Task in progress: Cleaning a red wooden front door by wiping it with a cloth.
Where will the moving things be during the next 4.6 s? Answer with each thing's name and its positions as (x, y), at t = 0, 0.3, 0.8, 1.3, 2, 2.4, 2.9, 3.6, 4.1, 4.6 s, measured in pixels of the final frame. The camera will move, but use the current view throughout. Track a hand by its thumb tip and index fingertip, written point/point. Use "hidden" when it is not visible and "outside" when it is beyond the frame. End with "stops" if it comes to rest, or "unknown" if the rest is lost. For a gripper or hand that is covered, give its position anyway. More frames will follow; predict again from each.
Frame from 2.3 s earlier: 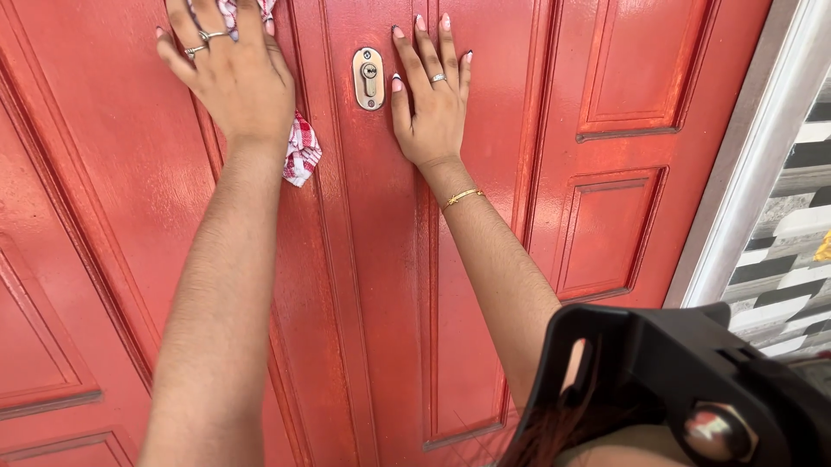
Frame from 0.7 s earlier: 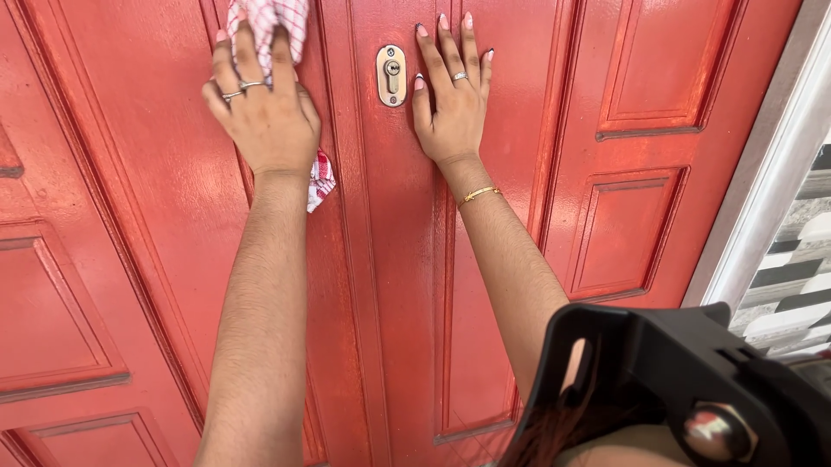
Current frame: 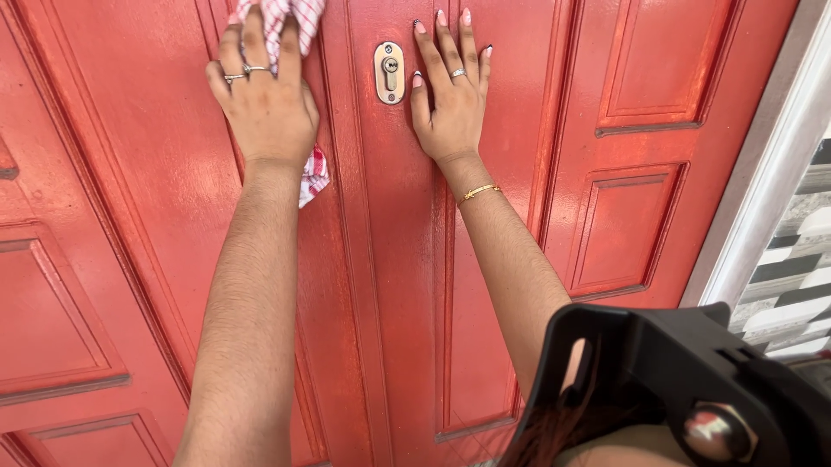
red and white checkered cloth: (286, 71) (272, 67) (297, 74) (297, 140) (303, 117) (233, 57) (290, 125) (218, 88) (324, 114) (167, 73)
left hand: (288, 76)/(280, 25) (266, 70)/(256, 24) (283, 80)/(285, 43) (291, 158)/(295, 141) (310, 134)/(317, 110) (223, 41)/(226, 0) (285, 139)/(283, 102) (216, 87)/(190, 58) (331, 134)/(325, 97) (168, 87)/(148, 69)

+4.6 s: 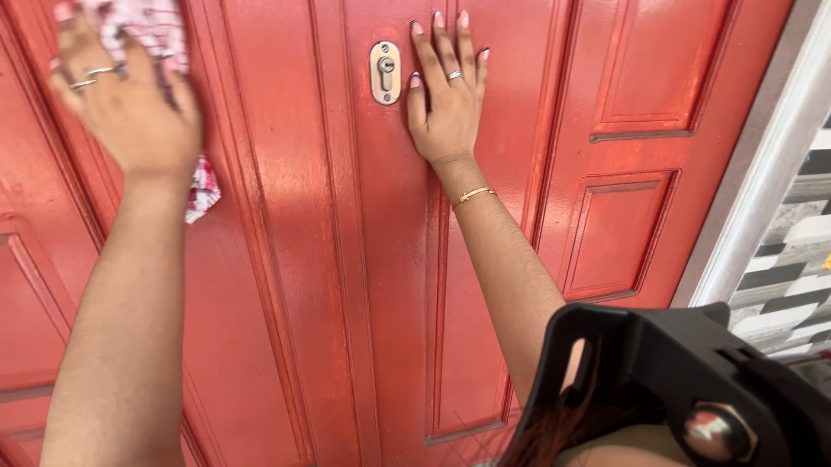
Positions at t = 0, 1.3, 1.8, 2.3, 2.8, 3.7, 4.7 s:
red and white checkered cloth: (162, 71) (233, 76) (310, 79) (383, 122) (391, 137) (314, 166) (410, 98)
left hand: (163, 86)/(142, 67) (237, 87)/(217, 63) (349, 106)/(292, 58) (302, 65)/(286, 8) (372, 140)/(313, 23) (327, 89)/(319, 41) (302, 86)/(273, 22)
right hand: (419, 76)/(417, 24) (423, 80)/(422, 27) (380, 123)/(423, 33) (415, 87)/(424, 30) (401, 74)/(414, 46) (330, 177)/(320, 102) (393, 76)/(406, 19)

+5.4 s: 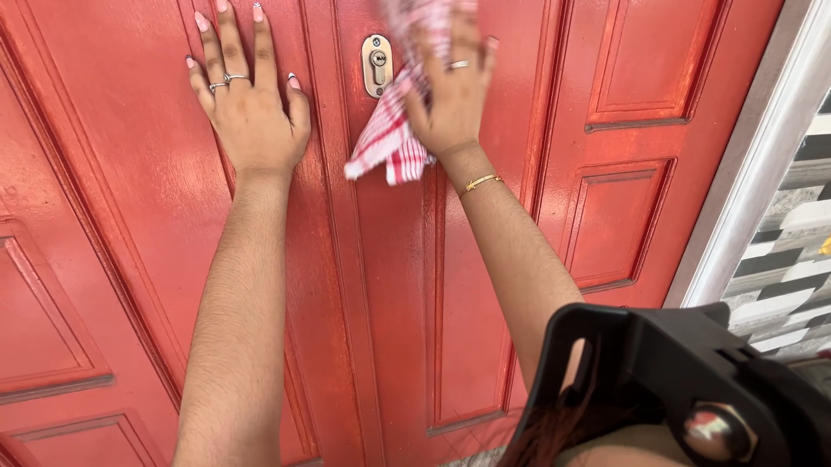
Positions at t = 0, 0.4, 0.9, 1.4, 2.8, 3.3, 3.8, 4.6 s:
red and white checkered cloth: (409, 91) (425, 87) (424, 85) (422, 94) (456, 57) (451, 53) (436, 52) (447, 52)
left hand: (286, 82)/(254, 15) (286, 84)/(255, 17) (287, 82)/(255, 16) (289, 79)/(257, 16) (284, 82)/(254, 16) (284, 84)/(255, 17) (287, 84)/(258, 11) (293, 87)/(277, 16)
right hand: (396, 82)/(408, 27) (410, 70)/(450, 15) (417, 76)/(433, 21) (416, 152)/(426, 54) (436, 53)/(445, 12) (434, 52)/(442, 5) (419, 61)/(416, 14) (439, 54)/(439, 10)

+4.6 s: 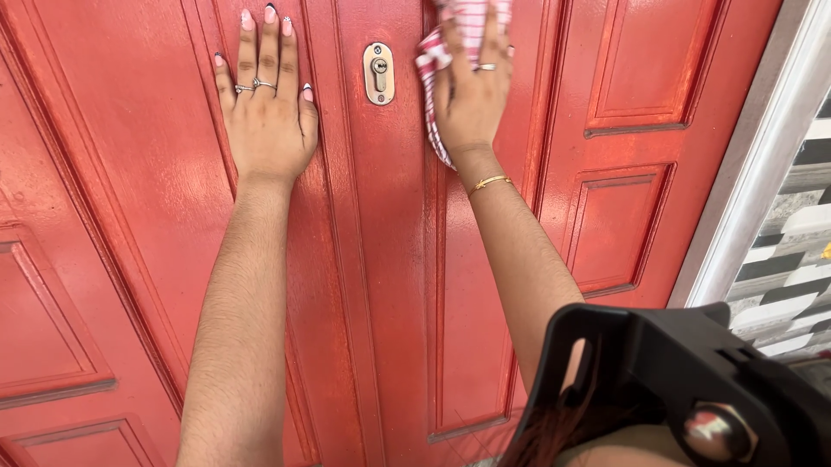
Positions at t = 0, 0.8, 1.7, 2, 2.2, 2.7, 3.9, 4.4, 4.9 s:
red and white checkered cloth: (452, 58) (426, 72) (419, 100) (455, 87) (417, 109) (420, 75) (440, 56) (290, 59) (286, 66)
left hand: (300, 92)/(286, 23) (302, 93)/(288, 23) (302, 93)/(286, 23) (301, 90)/(285, 21) (302, 92)/(287, 23) (298, 92)/(284, 21) (301, 95)/(288, 24) (305, 94)/(253, 40) (303, 90)/(276, 38)
right hand: (443, 60)/(444, 17) (423, 93)/(414, 49) (408, 138)/(408, 83) (431, 120)/(450, 68) (417, 147)/(409, 97) (421, 101)/(415, 43) (433, 67)/(450, 7) (300, 88)/(319, 3) (333, 109)/(327, 36)

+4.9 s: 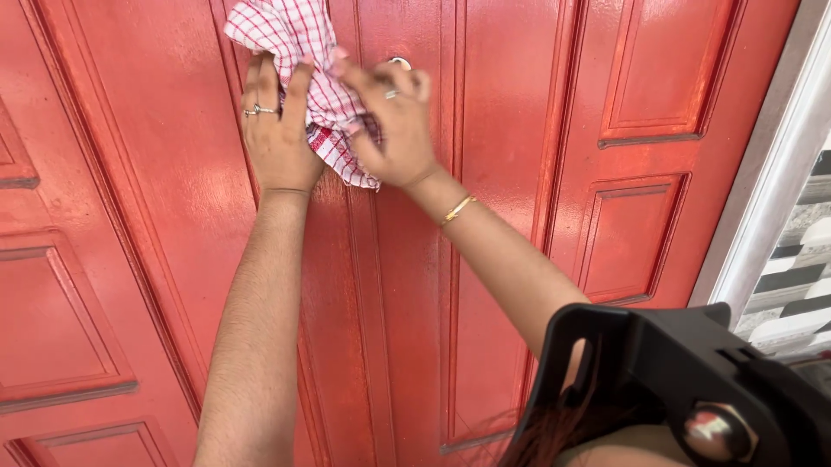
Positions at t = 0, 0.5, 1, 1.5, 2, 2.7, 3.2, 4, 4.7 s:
red and white checkered cloth: (309, 80) (321, 82) (330, 114) (288, 62) (302, 100) (305, 104) (284, 91) (290, 112) (306, 141)
left hand: (324, 103)/(301, 54) (351, 118)/(295, 45) (351, 122)/(307, 73) (292, 67)/(270, 2) (353, 113)/(333, 46) (375, 119)/(342, 43) (317, 98)/(315, 51) (324, 140)/(330, 99) (327, 168)/(335, 133)
right hand: (354, 121)/(349, 52) (413, 79)/(418, 30) (419, 76)/(424, 28) stops

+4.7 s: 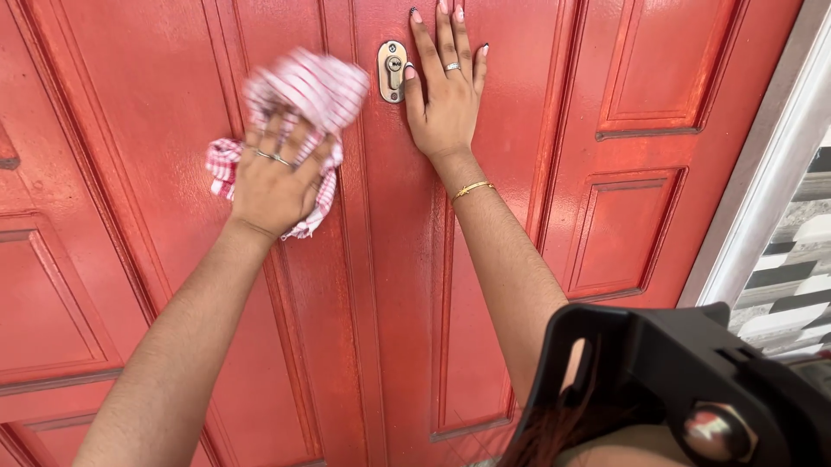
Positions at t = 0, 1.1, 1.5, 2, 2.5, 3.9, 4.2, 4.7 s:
red and white checkered cloth: (292, 130) (231, 74) (233, 80) (241, 90) (272, 127) (225, 80) (232, 85) (226, 113)
left hand: (314, 159)/(322, 122) (264, 71)/(251, 17) (274, 84)/(259, 32) (291, 118)/(286, 69) (296, 157)/(305, 114) (275, 68)/(237, 9) (302, 116)/(275, 51) (293, 137)/(252, 83)

